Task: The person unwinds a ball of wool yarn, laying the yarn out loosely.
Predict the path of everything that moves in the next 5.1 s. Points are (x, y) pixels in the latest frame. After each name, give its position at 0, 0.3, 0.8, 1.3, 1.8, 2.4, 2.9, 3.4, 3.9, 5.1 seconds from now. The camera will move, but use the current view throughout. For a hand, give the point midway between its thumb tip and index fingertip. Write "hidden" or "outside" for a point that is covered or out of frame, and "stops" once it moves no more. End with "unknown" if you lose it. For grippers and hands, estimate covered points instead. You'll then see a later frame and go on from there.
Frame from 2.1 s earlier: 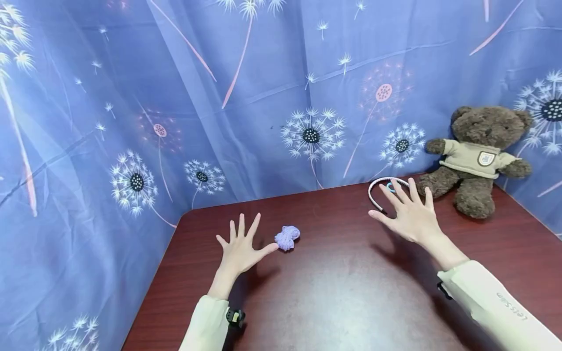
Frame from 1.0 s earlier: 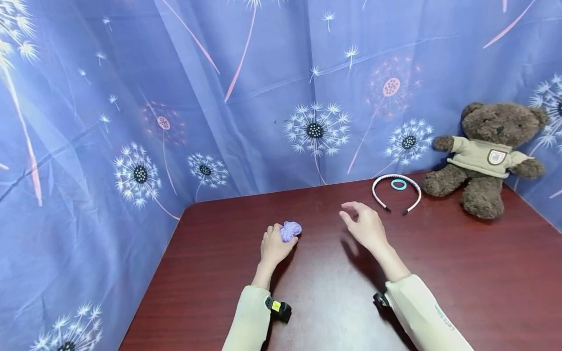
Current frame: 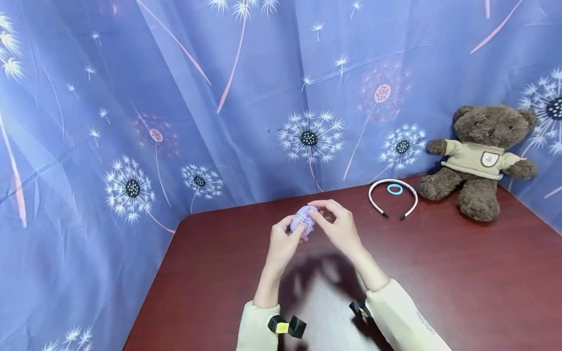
ball of lavender yarn: (304, 220) (313, 207) (298, 206) (304, 211) (314, 208) (309, 212) (309, 212) (311, 213) (312, 215) (317, 216)
left hand: (308, 221) (316, 209) (300, 204) (312, 209) (316, 211) (313, 207) (313, 208) (315, 212) (315, 216) (321, 213)
right hand: (314, 207) (325, 196) (316, 211) (312, 213) (322, 209) (323, 213) (323, 216) (323, 219) stops

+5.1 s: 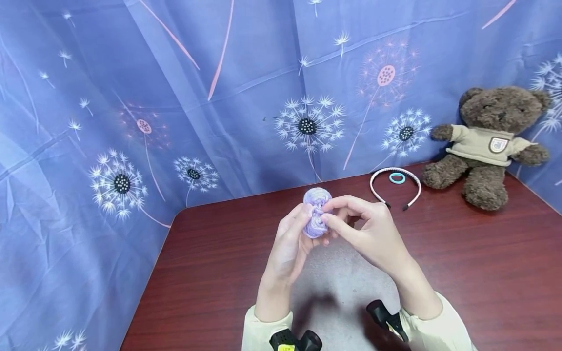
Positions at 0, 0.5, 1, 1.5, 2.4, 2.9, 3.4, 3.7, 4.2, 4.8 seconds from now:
ball of lavender yarn: (317, 212) (320, 213) (320, 217) (312, 216) (316, 214) (315, 217) (336, 222) (328, 220) (308, 204) (286, 206)
left hand: (322, 208) (333, 217) (331, 223) (322, 225) (322, 221) (324, 221) (330, 224) (325, 220) (308, 205) (287, 204)
right hand: (327, 216) (335, 211) (337, 219) (331, 222) (335, 228) (351, 211) (363, 192) (368, 188) (361, 192) (370, 179)

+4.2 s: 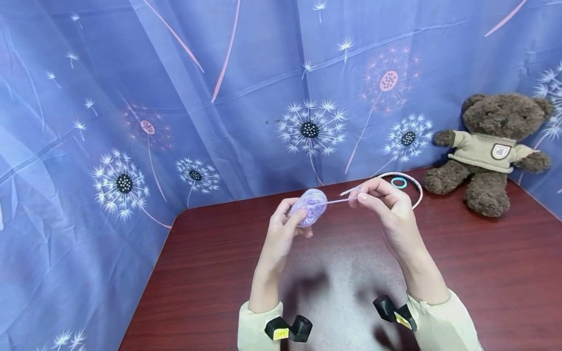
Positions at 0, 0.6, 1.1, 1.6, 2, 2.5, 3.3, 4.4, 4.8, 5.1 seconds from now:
ball of lavender yarn: (309, 208) (287, 209) (306, 237) (302, 219) (309, 219) (293, 221) (264, 219) (287, 212) (303, 213) (300, 213)
left hand: (309, 209) (288, 207) (304, 236) (303, 220) (310, 209) (301, 212) (270, 208) (290, 202) (305, 212) (300, 206)
right hand: (362, 196) (372, 183) (380, 181) (358, 188) (340, 198) (379, 180) (452, 171) (306, 220) (321, 207) (324, 206)

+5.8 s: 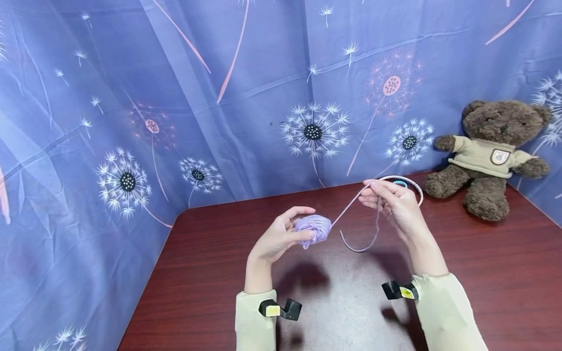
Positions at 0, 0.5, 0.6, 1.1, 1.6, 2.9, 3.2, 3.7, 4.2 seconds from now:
ball of lavender yarn: (313, 229) (291, 208) (279, 205) (276, 207) (268, 213) (248, 209) (240, 212) (242, 214) (263, 212)
left hand: (316, 224) (297, 209) (286, 204) (274, 202) (266, 201) (258, 204) (248, 206) (248, 209) (267, 205)
right hand: (372, 184) (398, 175) (398, 176) (417, 175) (446, 174) (497, 182) (487, 186) (479, 189) (466, 191)

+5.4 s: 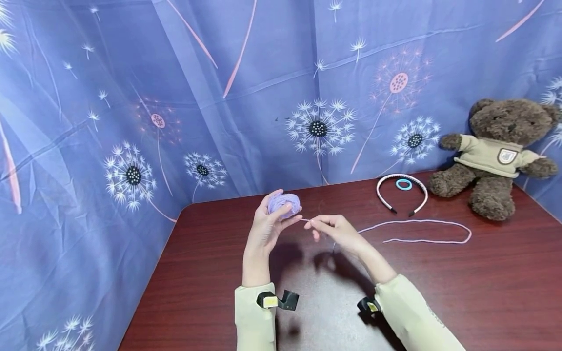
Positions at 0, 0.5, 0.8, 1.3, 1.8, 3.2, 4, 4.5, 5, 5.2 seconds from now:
ball of lavender yarn: (284, 206) (265, 205) (267, 204) (281, 205) (324, 238) (281, 224) (289, 221) (292, 216) (296, 214) (296, 213)
left hand: (289, 198) (270, 198) (269, 196) (274, 193) unknown
right hand: (311, 225) (332, 213) (344, 205) (360, 195) (363, 193) (430, 181) (404, 181) (319, 225) (358, 197) (364, 195)

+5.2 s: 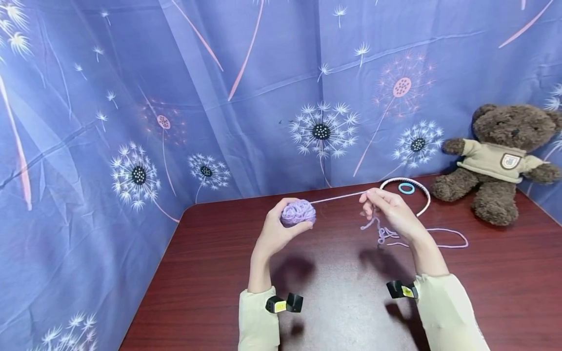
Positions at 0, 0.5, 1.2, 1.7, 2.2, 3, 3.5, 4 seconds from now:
ball of lavender yarn: (299, 214) (295, 212) (282, 212) (284, 213) (296, 216) (295, 215) (289, 213) (283, 213)
left hand: (310, 214) (304, 218) (294, 214) (295, 215) (307, 218) (306, 216) (301, 215) (294, 214)
right hand: (366, 197) (390, 191) (454, 190) (451, 194) (439, 193) (317, 227) (354, 201) (403, 188)

